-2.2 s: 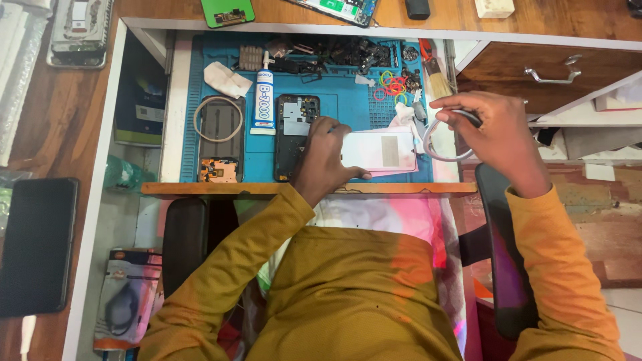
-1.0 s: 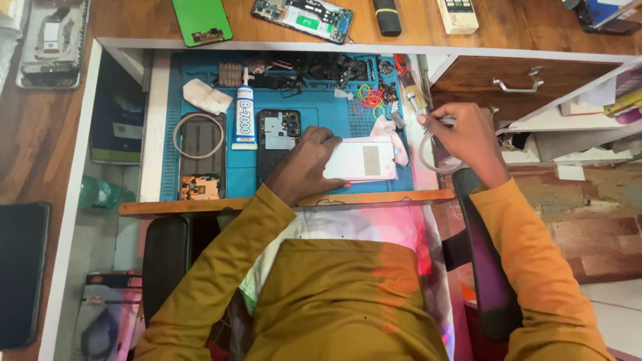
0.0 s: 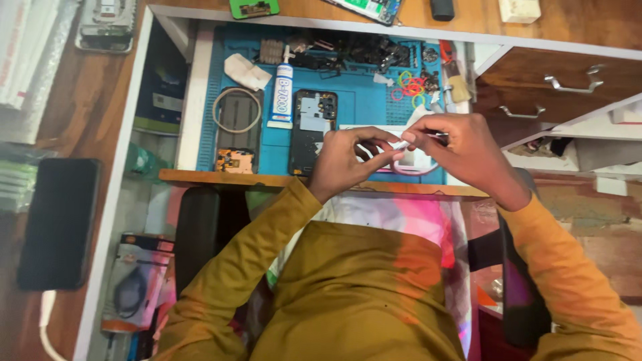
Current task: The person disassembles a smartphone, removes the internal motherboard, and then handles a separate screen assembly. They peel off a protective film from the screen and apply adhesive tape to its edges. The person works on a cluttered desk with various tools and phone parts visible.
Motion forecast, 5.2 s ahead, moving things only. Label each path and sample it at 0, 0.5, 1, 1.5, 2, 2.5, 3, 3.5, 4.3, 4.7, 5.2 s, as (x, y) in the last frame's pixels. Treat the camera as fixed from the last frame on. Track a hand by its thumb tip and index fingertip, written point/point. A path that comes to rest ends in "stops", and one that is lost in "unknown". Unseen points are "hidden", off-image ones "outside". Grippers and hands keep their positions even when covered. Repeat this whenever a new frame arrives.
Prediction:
thin white adhesive tape roll: (416, 153) (408, 140) (402, 145) (393, 149) (396, 150) (396, 150) (400, 154) (396, 156) stops
left hand: (400, 155)/(395, 139) (375, 141)/(371, 135) (353, 125)/(350, 115) (369, 144)/(360, 133) (366, 140)/(361, 140) (358, 129)/(355, 127) (355, 146)/(352, 132) (358, 152)/(352, 134) (357, 151)/(349, 131) (358, 151)/(349, 129) (354, 154)/(356, 126)
right hand: (406, 133)/(409, 134) (388, 143)/(387, 130) (384, 129)/(383, 125) (378, 134)/(373, 126) (381, 137)/(373, 129) (375, 135)/(373, 130) (373, 134)/(372, 126) (372, 133)/(373, 125) (372, 135)/(373, 131) stops

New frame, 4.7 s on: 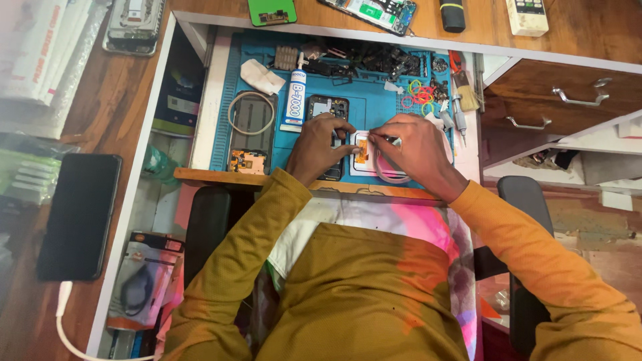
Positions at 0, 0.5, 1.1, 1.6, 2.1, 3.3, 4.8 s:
thin white adhesive tape roll: (396, 160) (396, 160) (396, 160) (395, 159) (417, 157) stops
left hand: (361, 154)/(353, 133) (357, 156)/(359, 129) (358, 152)/(358, 132) (361, 157)/(360, 137) (361, 169)/(360, 140) (364, 179)/(359, 137) (365, 178)/(373, 140)
right hand: (374, 138)/(376, 135) (375, 139)/(376, 135) (375, 137)/(376, 134) (374, 138)/(374, 132) (388, 146)/(383, 134) (393, 149)/(388, 146) (392, 152)/(389, 146)

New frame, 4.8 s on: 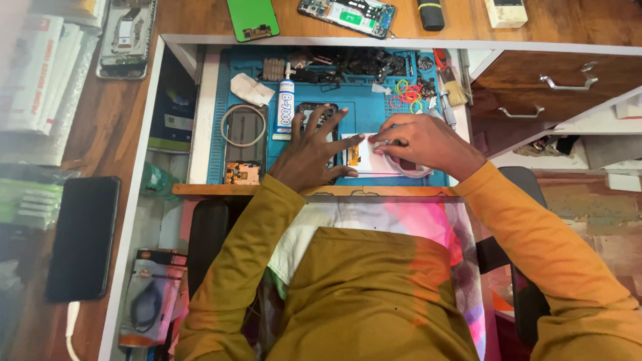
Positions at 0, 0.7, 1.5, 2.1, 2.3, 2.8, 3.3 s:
thin white adhesive tape roll: (408, 157) (411, 154) (419, 154) (422, 154) (421, 154) (420, 155) (425, 157)
left hand: (357, 179)/(362, 141) (354, 180)/(353, 141) (361, 186)/(363, 141) (363, 184)/(363, 140) (363, 184)/(362, 141) (362, 183)/(361, 140) (375, 185)/(381, 139)
right hand: (381, 152)/(378, 146) (389, 152)/(382, 148) (392, 150)/(388, 137) (398, 149)/(393, 144) (398, 150)/(393, 144) (397, 150)/(393, 144) (398, 153)/(398, 146)

